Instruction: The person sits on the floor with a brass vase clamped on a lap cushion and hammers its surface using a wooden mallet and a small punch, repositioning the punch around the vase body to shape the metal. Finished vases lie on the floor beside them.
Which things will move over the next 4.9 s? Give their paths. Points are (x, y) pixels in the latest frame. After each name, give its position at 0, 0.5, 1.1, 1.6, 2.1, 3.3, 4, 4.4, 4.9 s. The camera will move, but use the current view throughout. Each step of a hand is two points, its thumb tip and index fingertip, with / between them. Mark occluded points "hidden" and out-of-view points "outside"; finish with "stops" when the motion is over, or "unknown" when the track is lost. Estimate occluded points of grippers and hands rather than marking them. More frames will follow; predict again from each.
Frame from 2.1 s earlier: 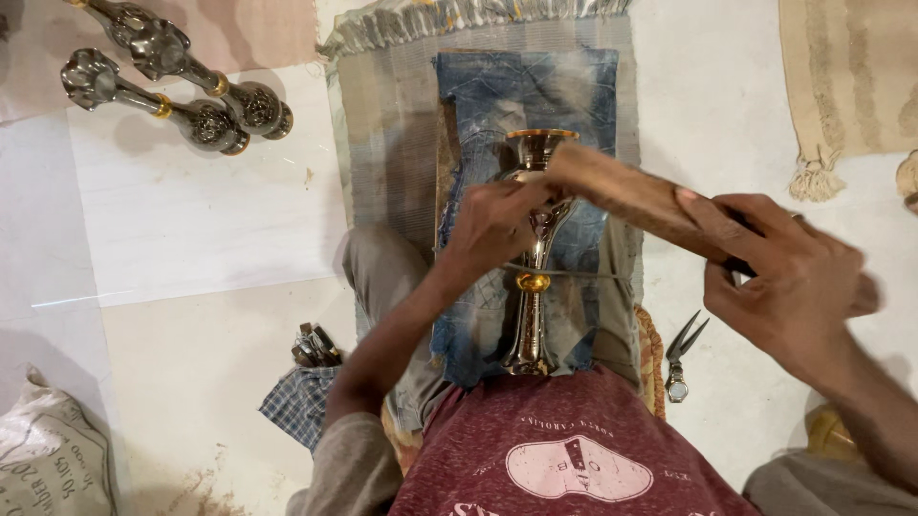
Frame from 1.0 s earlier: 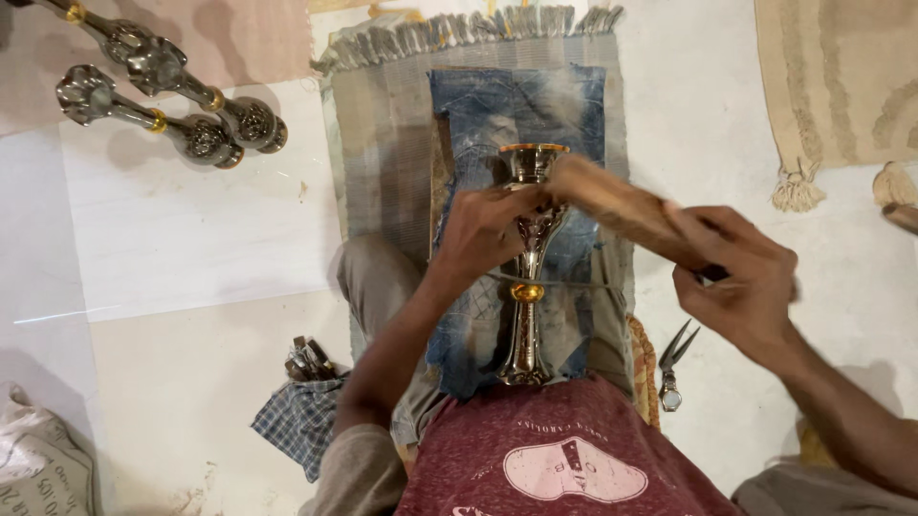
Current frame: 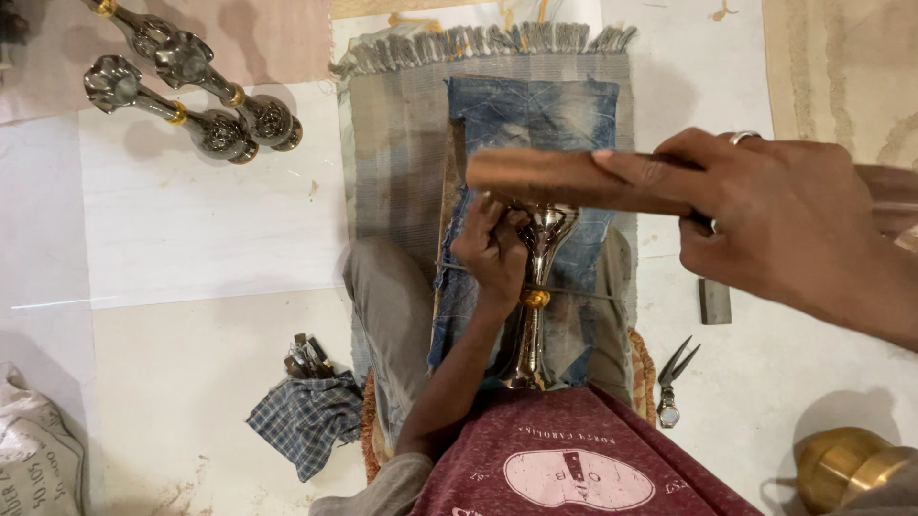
wooden mallet stick: (681, 186) (681, 149) (709, 179) (716, 217) (683, 153) (667, 146) (655, 96) (582, 117) (596, 117)
small metal punch: (509, 204) (514, 208) (538, 201) (529, 203) (520, 204) (525, 186) (508, 201) (504, 204) (508, 196)
left hand: (502, 211)/(507, 190) (511, 202)/(510, 186) (537, 186)/(551, 173) (535, 201)/(559, 189) (524, 210)/(523, 181) (519, 195)/(533, 180) (512, 212)/(508, 185) (515, 211)/(515, 198) (505, 206)/(498, 179)
right hand: (695, 222)/(617, 160) (685, 192)/(582, 148) (742, 210)/(669, 159) (722, 232)/(676, 194) (709, 193)/(596, 142) (681, 176)/(605, 119) (624, 167)/(535, 121) (550, 130)/(474, 125) (575, 157)/(487, 123)

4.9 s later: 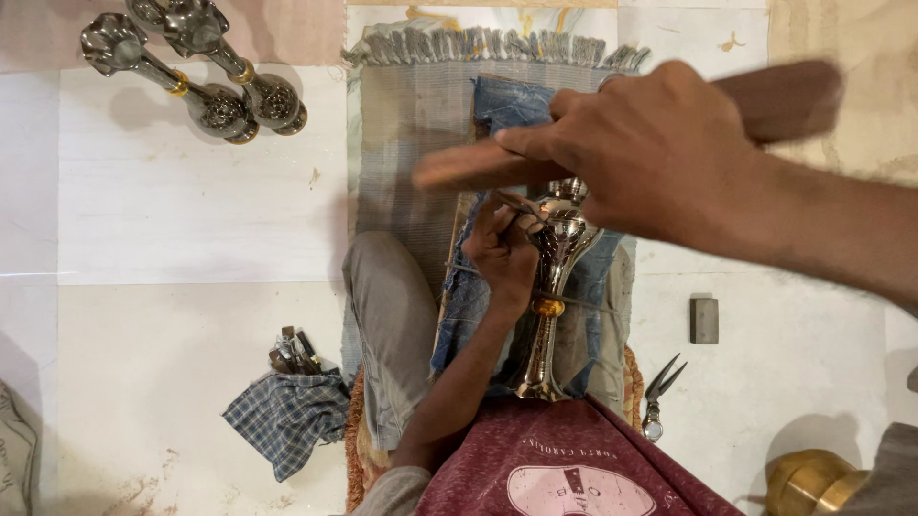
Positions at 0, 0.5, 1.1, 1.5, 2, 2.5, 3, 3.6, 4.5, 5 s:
wooden mallet stick: (624, 133) (652, 110) (564, 355) (547, 405) (521, 409) (639, 326) (631, 328) (635, 348) (673, 273) (716, 222)
small metal punch: (516, 202) (526, 206) (486, 191) (465, 180) (546, 176) (595, 217) (597, 242) (590, 260) (567, 215) (539, 214)
left hand: (512, 212)/(509, 185) (520, 210)/(519, 191) (500, 191)/(482, 173) (479, 178)/(465, 152) (551, 194)/(569, 166) (562, 219)/(607, 209) (576, 226)/(600, 240) (569, 231)/(576, 248) (564, 226)/(594, 208) (530, 221)/(540, 197)
right hand: (598, 171)/(513, 128) (614, 160)/(527, 146) (598, 371)/(567, 341) (530, 399)/(543, 362) (528, 395)/(511, 368) (611, 351)/(633, 319) (608, 335)/(645, 302) (611, 345)/(641, 328) (680, 300)/(687, 261) (727, 253)/(680, 182)

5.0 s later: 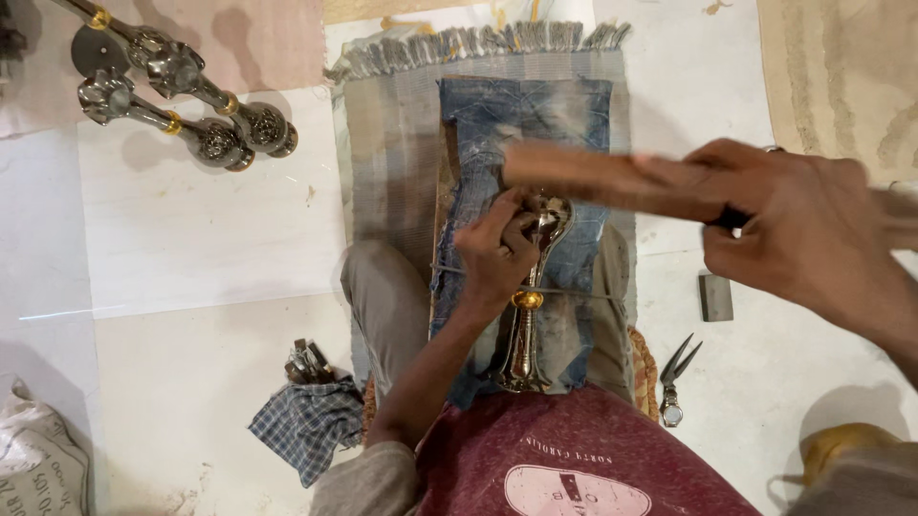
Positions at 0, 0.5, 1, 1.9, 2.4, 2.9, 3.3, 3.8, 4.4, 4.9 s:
wooden mallet stick: (703, 193) (701, 224) (647, 293) (696, 266) (687, 201) (672, 215) (677, 237) (676, 275) (680, 320) (682, 241)
small metal punch: (525, 205) (559, 198) (576, 229) (569, 215) (529, 217) (548, 198) (556, 206) (575, 218) (583, 244) (553, 215)
left hand: (518, 213)/(524, 188) (534, 222)/(564, 183) (557, 220)/(594, 223) (563, 215)/(585, 207) (512, 221)/(527, 194) (544, 202)/(556, 184) (534, 214)/(564, 190) (554, 221)/(586, 210) (559, 226)/(601, 239) (525, 216)/(556, 201)
right hand: (719, 225)/(660, 157) (667, 273)/(693, 219) (644, 327)/(670, 287) (694, 298)/(720, 244) (709, 233)/(648, 167) (655, 262)/(662, 187) (655, 275)/(678, 208) (681, 313)/(699, 254) (671, 338)/(701, 303) (700, 263)/(676, 222)

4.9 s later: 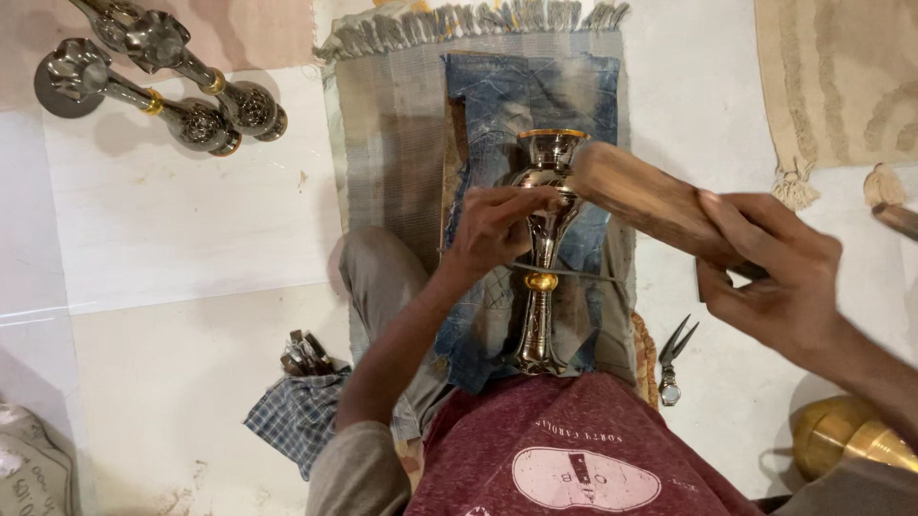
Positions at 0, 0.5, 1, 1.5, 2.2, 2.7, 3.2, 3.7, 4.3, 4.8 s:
wooden mallet stick: (688, 222) (683, 182) (673, 190) (693, 262) (686, 289) (716, 224) (698, 184) (706, 213) (703, 255) (697, 286)
small metal punch: (556, 199) (521, 210) (543, 194) (560, 199) (581, 234) (526, 218) (519, 213) (529, 213) (541, 213) (569, 226)
left hand: (527, 200)/(560, 184) (508, 211)/(522, 191) (525, 197)/(545, 172) (536, 212)/(577, 188) (565, 220)/(602, 221) (534, 211)/(544, 194) (519, 213)/(529, 194) (528, 213)/(547, 189) (527, 223)/(560, 194) (549, 208)/(577, 214)
right hand: (704, 245)/(684, 203) (713, 232)/(624, 165) (691, 230)/(673, 154) (700, 292)/(694, 234) (679, 302)/(691, 280) (703, 246)/(657, 202) (706, 235)/(625, 168) (688, 227)/(648, 191) (711, 277)/(679, 226) (696, 297)/(692, 266)

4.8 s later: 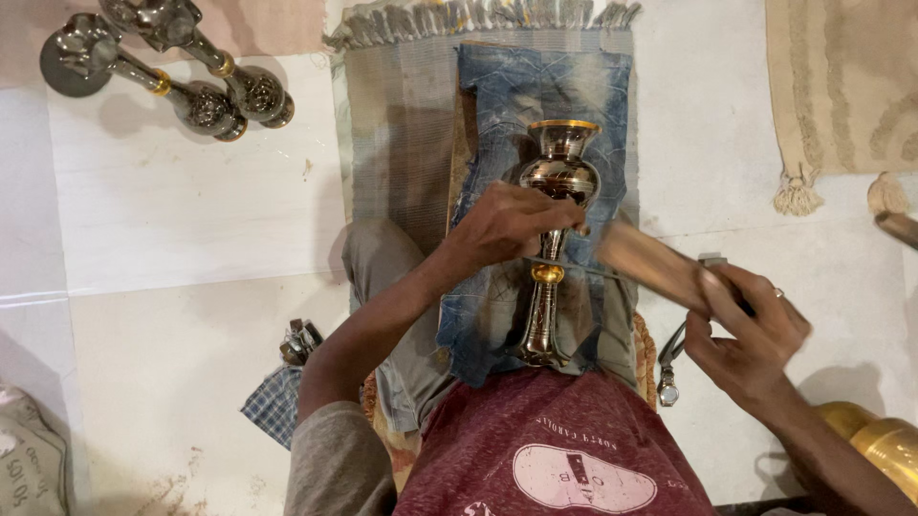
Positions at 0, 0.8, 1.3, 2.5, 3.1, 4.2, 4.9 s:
wooden mallet stick: (700, 287) (637, 194) (691, 227) (716, 273) (713, 223) (667, 126) (714, 134)
small metal punch: (574, 224) (538, 197) (551, 206) (557, 210) (543, 173) (526, 174) (518, 172)
left hand: (554, 205)/(583, 211) (530, 203)/(536, 186) (552, 229)/(567, 206) (551, 204)/(581, 201) (544, 182)/(543, 160) (526, 179)/(524, 156) (525, 184)/(522, 152)
right hand: (699, 298)/(697, 266) (662, 234)/(630, 158) (702, 244)/(668, 211) (709, 281)/(691, 253) (682, 257)/(713, 200) (685, 169)/(583, 100) (718, 165)/(637, 105)

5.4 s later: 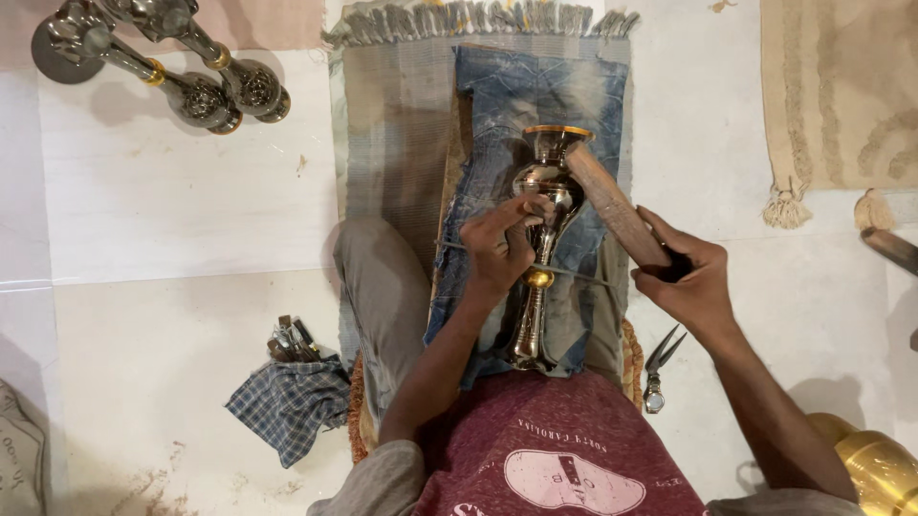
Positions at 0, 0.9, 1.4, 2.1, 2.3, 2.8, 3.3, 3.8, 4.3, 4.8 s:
wooden mallet stick: (635, 234) (679, 199) (640, 190) (681, 241) (659, 263) (646, 295) (657, 225) (646, 205) (639, 216) (651, 251)
small metal punch: (538, 209) (528, 214) (523, 207) (528, 217) (529, 220) (550, 224) (535, 221) (519, 217) (509, 234) hidden
left hand: (526, 206)/(542, 192) (514, 211)/(531, 195) (514, 211)/(525, 190) (521, 228)/(547, 207) (529, 225)/(561, 215) (537, 215)/(564, 217) (513, 230)/(535, 209) (506, 222)/(518, 202) (504, 233)/(516, 213) (528, 240)/(550, 216)
right hand: (637, 273)/(642, 210) (695, 220)/(626, 182) (660, 232)/(600, 164) (674, 256)/(638, 205) (672, 288)/(661, 239) (642, 316)/(664, 274) (667, 246)/(630, 199) (660, 234)/(600, 170) (658, 238)/(595, 196) (662, 280)/(649, 219)

